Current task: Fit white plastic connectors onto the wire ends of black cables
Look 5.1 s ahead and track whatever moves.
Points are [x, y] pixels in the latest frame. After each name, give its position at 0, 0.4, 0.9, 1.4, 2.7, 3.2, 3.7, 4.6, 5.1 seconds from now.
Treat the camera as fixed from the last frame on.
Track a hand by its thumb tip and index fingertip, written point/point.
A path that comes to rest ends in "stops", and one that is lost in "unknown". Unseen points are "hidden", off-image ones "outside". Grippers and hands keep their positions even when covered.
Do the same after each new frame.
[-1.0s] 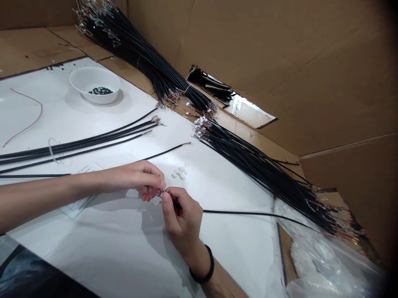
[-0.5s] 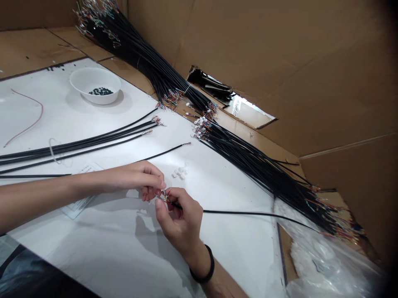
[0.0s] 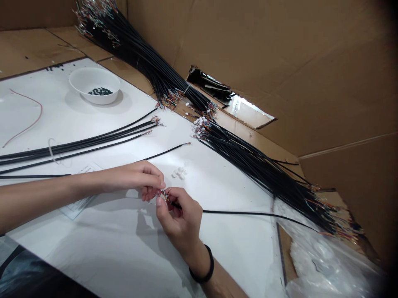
black cable with colored wire ends: [243, 213] [243, 213] [242, 213] [241, 213] [235, 211] stops
right hand: [160, 198]/[162, 199] [162, 196]/[162, 200] [166, 196]/[162, 201] [165, 195]/[161, 202] [160, 196]/[159, 208] stops

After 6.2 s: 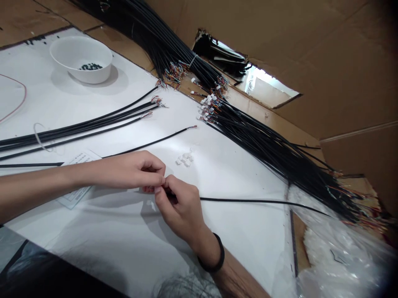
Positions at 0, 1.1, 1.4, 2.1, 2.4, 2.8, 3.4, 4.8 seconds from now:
black cable with colored wire ends: [248, 200] [246, 200] [244, 200] [245, 200] [245, 200] [246, 200] [242, 200] [268, 206]
left hand: [165, 183]/[153, 189] [162, 184]/[152, 189] [163, 183]/[151, 189] [162, 183]/[151, 189] [162, 183]/[151, 189] [162, 183]/[151, 190] [160, 185]/[146, 192] [173, 172]/[162, 184]
right hand: [159, 187]/[161, 198] [158, 187]/[162, 199] [158, 187]/[163, 199] [157, 187]/[164, 200] [158, 187]/[164, 200] [158, 187]/[164, 200] [155, 189]/[165, 202] [178, 177]/[175, 192]

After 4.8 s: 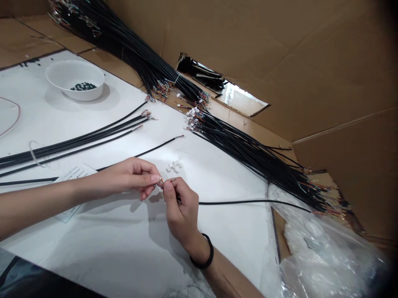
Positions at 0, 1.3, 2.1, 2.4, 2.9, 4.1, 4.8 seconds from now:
left hand: [163, 179]/[153, 190] [160, 179]/[155, 189] [159, 183]/[160, 185] [156, 185]/[160, 187] [156, 185]/[159, 183] [156, 180]/[150, 185] [155, 181]/[151, 183]
right hand: [167, 183]/[165, 197] [162, 189]/[165, 201] [164, 187]/[165, 202] [165, 188]/[167, 203] [166, 189]/[168, 203] [160, 187]/[160, 200] [158, 188]/[159, 200]

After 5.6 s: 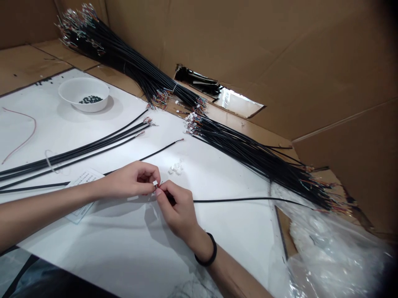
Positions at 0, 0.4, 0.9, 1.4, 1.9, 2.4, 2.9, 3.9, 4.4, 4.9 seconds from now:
left hand: [155, 189]/[155, 189] [157, 189]/[156, 189] [157, 189]/[157, 189] [158, 190]/[154, 195] [157, 191]/[153, 196] [157, 191]/[152, 196] [155, 191]/[152, 197] [158, 187]/[155, 193] [159, 182]/[159, 190] [161, 180]/[159, 189]

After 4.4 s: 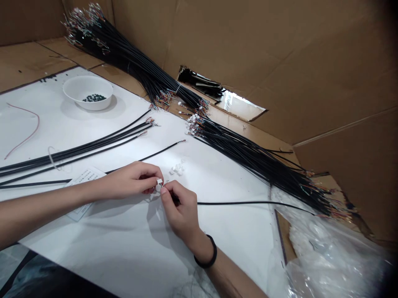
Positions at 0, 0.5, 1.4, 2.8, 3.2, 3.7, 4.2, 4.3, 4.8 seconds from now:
small white plastic connector: [159, 181] [160, 182] [158, 182] [156, 183] [155, 184] [154, 185] [153, 191] [153, 190] [154, 185]
left hand: [161, 182]/[160, 190] [162, 180]/[160, 189] [159, 184]/[158, 192] [156, 188]/[155, 197] [155, 189]/[153, 197] [155, 189]/[153, 198] [155, 192]/[145, 199] [154, 191]/[146, 198] [155, 189]/[151, 196]
right hand: [163, 189]/[164, 200] [164, 189]/[164, 200] [161, 190]/[162, 201] [159, 191]/[160, 201] [158, 191]/[159, 201] [158, 192]/[159, 202] [155, 196]/[158, 206] [156, 195]/[158, 205] [160, 191]/[159, 202]

